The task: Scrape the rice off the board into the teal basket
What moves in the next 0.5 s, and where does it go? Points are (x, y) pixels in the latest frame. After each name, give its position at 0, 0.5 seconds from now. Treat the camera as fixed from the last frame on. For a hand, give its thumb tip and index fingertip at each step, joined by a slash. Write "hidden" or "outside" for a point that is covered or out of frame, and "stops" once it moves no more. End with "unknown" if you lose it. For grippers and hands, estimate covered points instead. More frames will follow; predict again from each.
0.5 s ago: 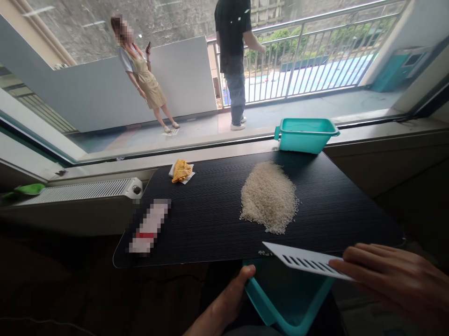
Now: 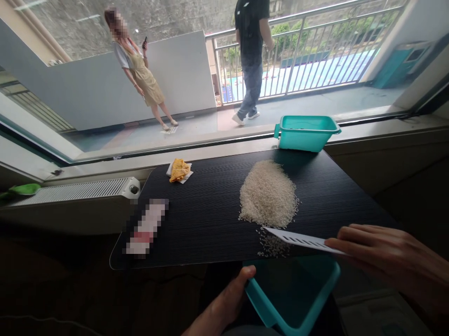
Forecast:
white slotted plastic scraper: (304, 241) (310, 258)
right hand: (339, 256)/(327, 255) (355, 270)/(335, 266)

